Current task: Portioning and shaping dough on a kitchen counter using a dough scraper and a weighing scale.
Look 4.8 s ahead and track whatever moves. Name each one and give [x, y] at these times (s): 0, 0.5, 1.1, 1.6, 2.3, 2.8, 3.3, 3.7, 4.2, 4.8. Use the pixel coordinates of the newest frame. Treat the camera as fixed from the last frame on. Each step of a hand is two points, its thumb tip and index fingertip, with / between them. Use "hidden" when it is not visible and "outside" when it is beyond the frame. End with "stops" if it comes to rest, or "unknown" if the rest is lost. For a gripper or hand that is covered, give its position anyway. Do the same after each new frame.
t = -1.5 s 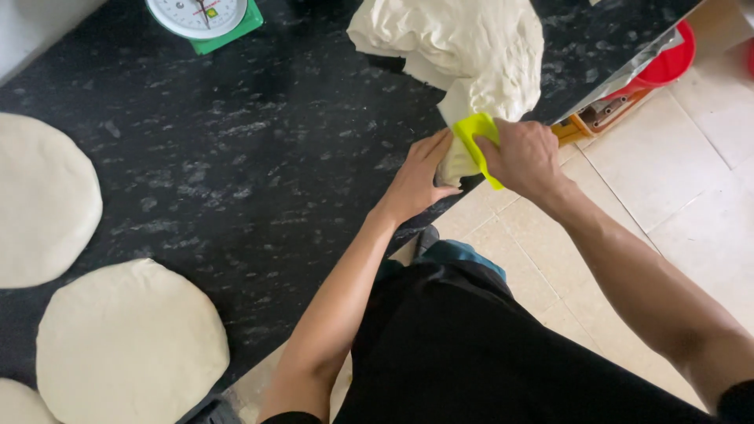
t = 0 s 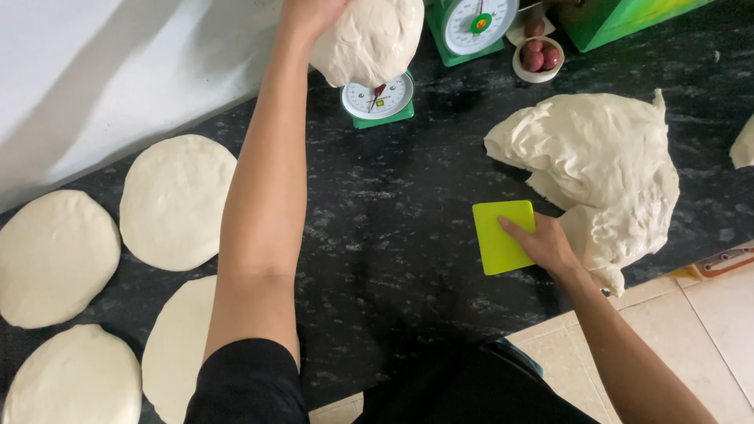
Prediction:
yellow-green dough scraper: [504, 236] [504, 237] [505, 221] [514, 164] [589, 123] stops
round dough portion: [370, 35] [370, 35] [370, 35] [370, 35] [370, 35] [377, 25] [433, 35] [386, 221] [390, 242] [389, 221]
small dough lump: hidden [427, 46] [476, 219] [451, 231] [362, 203] [362, 203] [362, 203] hidden hidden hidden
left hand: [378, 13]/outside [460, 70]/[431, 39] [483, 229]/[482, 210] [462, 245]/[450, 198] [247, 8]/[283, 11] outside unknown
right hand: [498, 219]/[517, 238] [498, 220]/[514, 235] [504, 211]/[523, 217] [520, 160]/[538, 153] outside outside outside [394, 172]/[398, 153] [357, 182]/[371, 184] [382, 186]/[402, 169]

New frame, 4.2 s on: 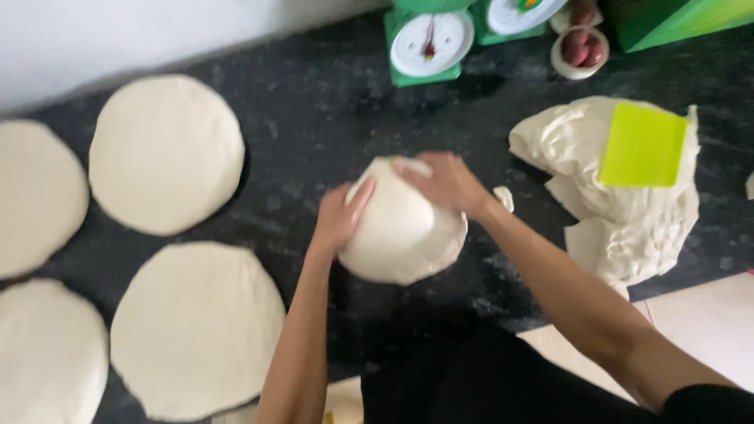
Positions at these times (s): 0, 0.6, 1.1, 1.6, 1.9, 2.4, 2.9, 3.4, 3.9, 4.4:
round dough portion: [401, 220] [401, 199] [398, 203] [398, 199] [358, 155] [306, 84] [309, 100] [303, 100] [306, 100] [307, 86]
green weighing scale: [430, 41] [430, 41] [430, 41] [430, 41] [430, 41] [430, 41] outside outside outside outside
left hand: [371, 179]/[367, 192] [374, 172]/[355, 182] [358, 190]/[328, 192] [370, 154]/[373, 170] [302, 108]/[308, 118] [245, 55]/[249, 81] [253, 64]/[243, 90] [251, 64]/[246, 89] [252, 70]/[248, 92] [237, 52]/[236, 81]
right hand: [397, 165]/[408, 166] [425, 175]/[445, 157] [441, 153]/[447, 151] [429, 179]/[427, 191] [379, 102]/[384, 132] [332, 37]/[354, 36] outside outside outside [341, 55]/[367, 39]

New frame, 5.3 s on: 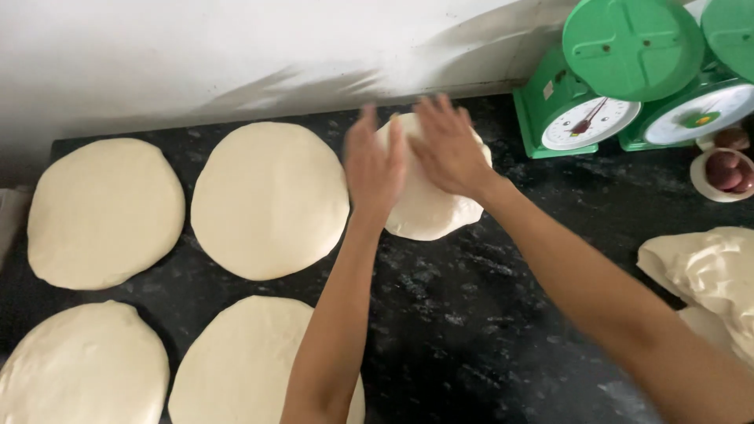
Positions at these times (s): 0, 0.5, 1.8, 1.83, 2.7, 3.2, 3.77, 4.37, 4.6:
round dough portion: [426, 179] [432, 175] [428, 175] [429, 174] [436, 201] [439, 198] [461, 195] [465, 196] [454, 180]
left hand: [401, 134]/[373, 113] [419, 145]/[396, 122] [429, 107]/[421, 91] [424, 118]/[420, 93] [481, 245]/[447, 208] [513, 228]/[488, 196] [448, 170]/[418, 142] [428, 144]/[400, 123] [419, 114]/[392, 103]
right hand: [421, 149]/[423, 112] [431, 135]/[431, 108] [425, 132]/[420, 107] [424, 133]/[419, 105] [450, 204]/[447, 165] [465, 158]/[464, 127] [435, 155]/[444, 124] [413, 171]/[401, 128] [415, 144]/[400, 109]

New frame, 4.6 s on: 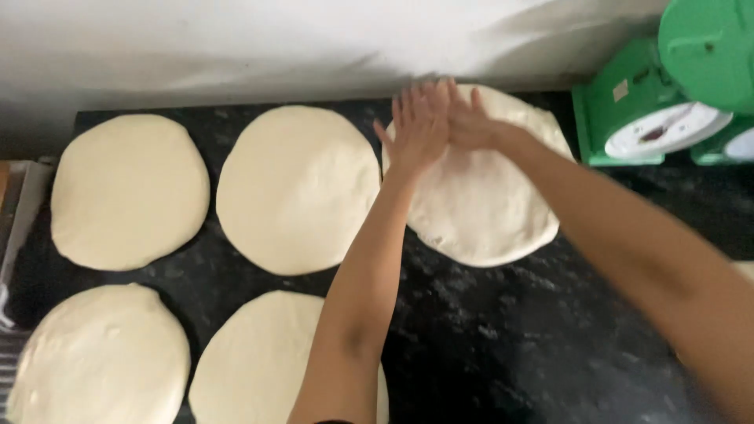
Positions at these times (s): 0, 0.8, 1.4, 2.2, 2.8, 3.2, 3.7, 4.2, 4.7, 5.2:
round dough portion: [478, 177] [459, 170] [472, 176] [487, 158] stops
tiny dough scrap: [660, 343] [660, 343] [660, 343] [660, 343] [714, 352] outside outside outside outside outside
left hand: [448, 106]/[419, 92] [494, 142]/[458, 112] [463, 179]/[447, 149] [478, 246]/[475, 211] [709, 381]/[700, 338] outside outside outside outside outside
right hand: [440, 137]/[426, 99] [469, 124]/[462, 93] [463, 160]/[458, 134] [514, 248]/[520, 206] outside outside outside outside outside outside

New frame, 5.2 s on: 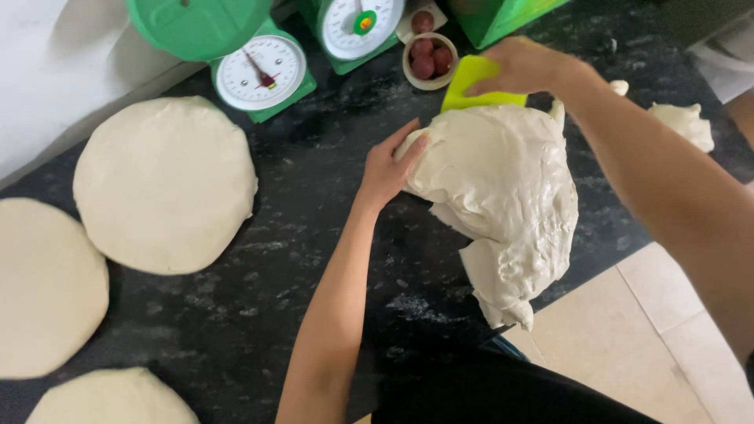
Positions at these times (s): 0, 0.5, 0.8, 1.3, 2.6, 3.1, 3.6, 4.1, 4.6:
yellow-green dough scraper: [483, 86] [514, 53] [588, 76] [454, 113] [524, 226] [411, 208] [416, 293] [403, 222] [385, 240]
large dough mass: [501, 188] [502, 203] [502, 203] [449, 228] [416, 223] [373, 256] [361, 245] [352, 286] [378, 301]
left hand: [425, 144]/[417, 127] [428, 148]/[421, 129] [531, 127]/[519, 108] [429, 184]/[404, 159] [439, 174]/[437, 164] [360, 219]/[353, 201] [320, 218]/[306, 213] [313, 289]/[278, 278] [345, 276]/[334, 257]
right hand: [476, 96]/[486, 79] [514, 60]/[525, 51] [574, 84]/[593, 64] [448, 118]/[457, 121] [514, 211]/[536, 228] [426, 220]/[433, 224] [424, 256]/[440, 264] [413, 187]/[438, 181] [385, 200]/[392, 183]

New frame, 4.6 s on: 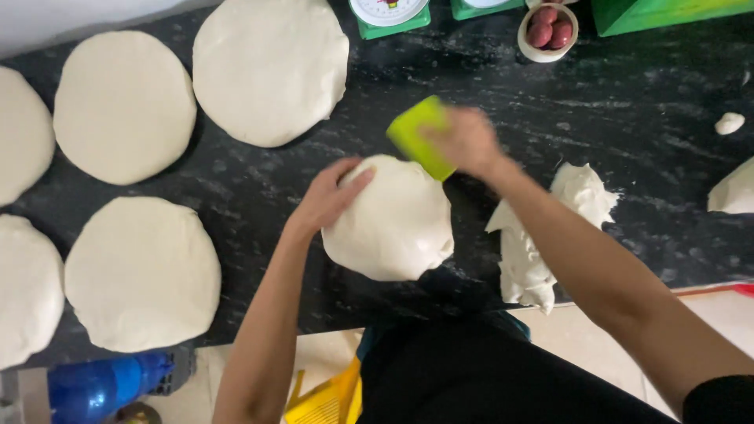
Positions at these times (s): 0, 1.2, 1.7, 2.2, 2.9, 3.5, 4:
yellow-green dough scraper: [424, 138] outside stops
large dough mass: [388, 218] [374, 155] [372, 175] [368, 80] outside outside outside
green weighing scale: [391, 12] outside [316, 7] stops
left hand: [372, 179]/[366, 166] outside [330, 162]/[316, 147] [314, 48]/[278, 20] outside outside outside
right hand: [426, 138]/[437, 128] [444, 156]/[460, 136] [403, 171]/[438, 128] [420, 51]/[442, 21] outside outside outside

